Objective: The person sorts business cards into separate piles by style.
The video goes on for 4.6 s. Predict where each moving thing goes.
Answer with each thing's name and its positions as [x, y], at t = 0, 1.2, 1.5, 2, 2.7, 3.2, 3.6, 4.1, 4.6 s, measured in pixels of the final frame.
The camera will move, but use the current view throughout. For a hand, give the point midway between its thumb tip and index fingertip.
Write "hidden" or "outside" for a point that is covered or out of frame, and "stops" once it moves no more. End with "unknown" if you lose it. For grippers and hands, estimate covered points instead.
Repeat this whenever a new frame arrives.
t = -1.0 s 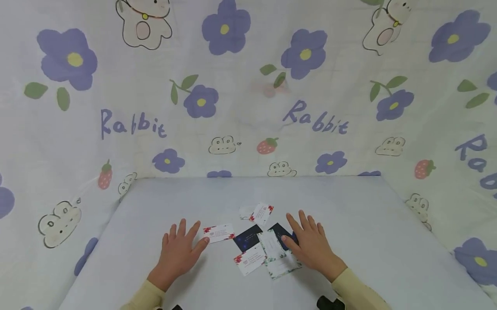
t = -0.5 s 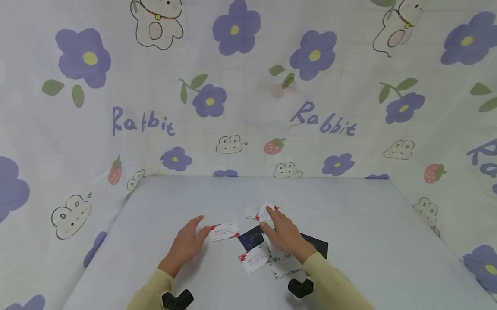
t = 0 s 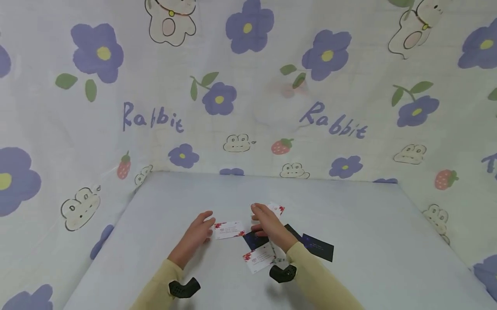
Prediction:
white business card with red flowers: [229, 229] [228, 230] [229, 231] [229, 230] [226, 231] [220, 250] [216, 255] [212, 255] [224, 250]
left hand: [221, 210] [215, 209] [216, 209] [217, 211] [217, 212] [211, 224] [209, 229] [209, 230] [219, 224]
right hand: [257, 201] [257, 203] [258, 207] [256, 209] [254, 212] [247, 226] [245, 229] [243, 230] [257, 224]

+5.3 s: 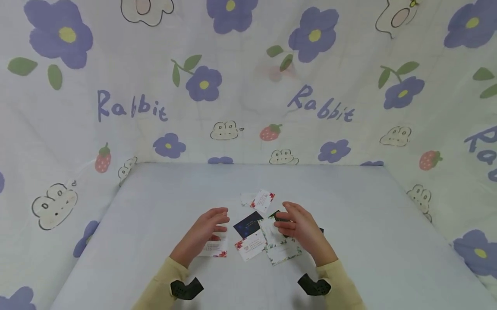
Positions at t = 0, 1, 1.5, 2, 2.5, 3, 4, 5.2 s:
white business card with red flowers: [251, 245] [251, 245] [253, 243] [251, 238] [249, 237] [249, 237] [249, 237] [239, 233]
left hand: [234, 206] [239, 211] [250, 222] [245, 217] [241, 213] [239, 213] [233, 211] [231, 214]
right hand: [284, 199] [268, 208] [267, 211] [269, 211] [271, 210] [272, 210] [273, 211] [261, 212]

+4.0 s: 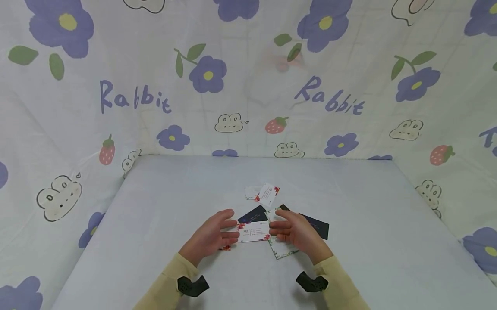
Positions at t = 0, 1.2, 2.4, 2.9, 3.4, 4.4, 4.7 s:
white business card with red flowers: [254, 232] [243, 228] [205, 240] [225, 237] stops
left hand: [238, 206] [235, 208] [207, 219] [211, 214] [238, 207] [246, 199] [256, 195]
right hand: [278, 206] [266, 207] [234, 216] [244, 214] [269, 206] [284, 201] [282, 190]

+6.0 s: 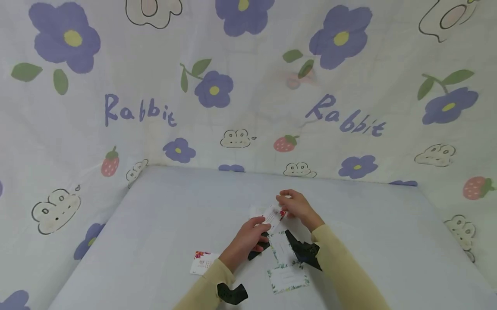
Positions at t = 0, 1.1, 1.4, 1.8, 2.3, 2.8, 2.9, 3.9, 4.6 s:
white business card with red flowers: [273, 216] [277, 222] [278, 222] [278, 222] [272, 217] [266, 215] [264, 216] [238, 241] [228, 248]
left hand: [270, 215] [266, 200] [273, 200] [273, 199] [267, 197] [259, 196] [257, 198] [230, 220] [220, 226]
right hand: [280, 191] [299, 203] [298, 202] [297, 202] [296, 200] [287, 197] [286, 199] [265, 221] [253, 228]

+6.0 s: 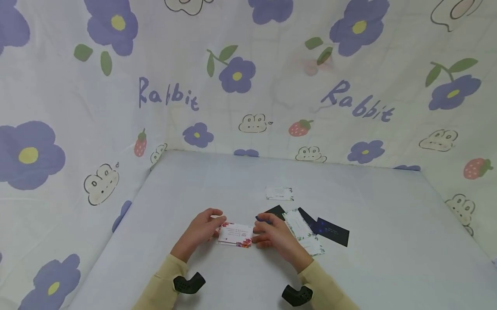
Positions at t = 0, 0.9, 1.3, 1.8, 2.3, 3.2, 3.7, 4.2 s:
left hand: [231, 210] [228, 211] [227, 209] [229, 203] [228, 204] [228, 206] [244, 202] [264, 203]
right hand: [259, 213] [257, 214] [258, 214] [260, 211] [260, 213] [260, 214] [278, 215] [302, 215]

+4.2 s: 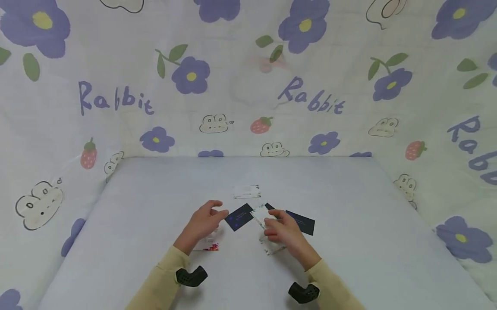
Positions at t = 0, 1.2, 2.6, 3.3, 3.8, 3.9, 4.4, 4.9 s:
white business card with green leaves: [261, 216] [272, 218] [266, 225] hidden hidden hidden hidden hidden
dark navy business card: [239, 217] [239, 217] [241, 218] [245, 220] [249, 222] stops
left hand: [231, 203] [237, 204] [235, 201] [237, 200] [242, 202] [242, 202] [240, 201] [237, 202]
right hand: [269, 210] [291, 204] [254, 191] [261, 197] [268, 200] stops

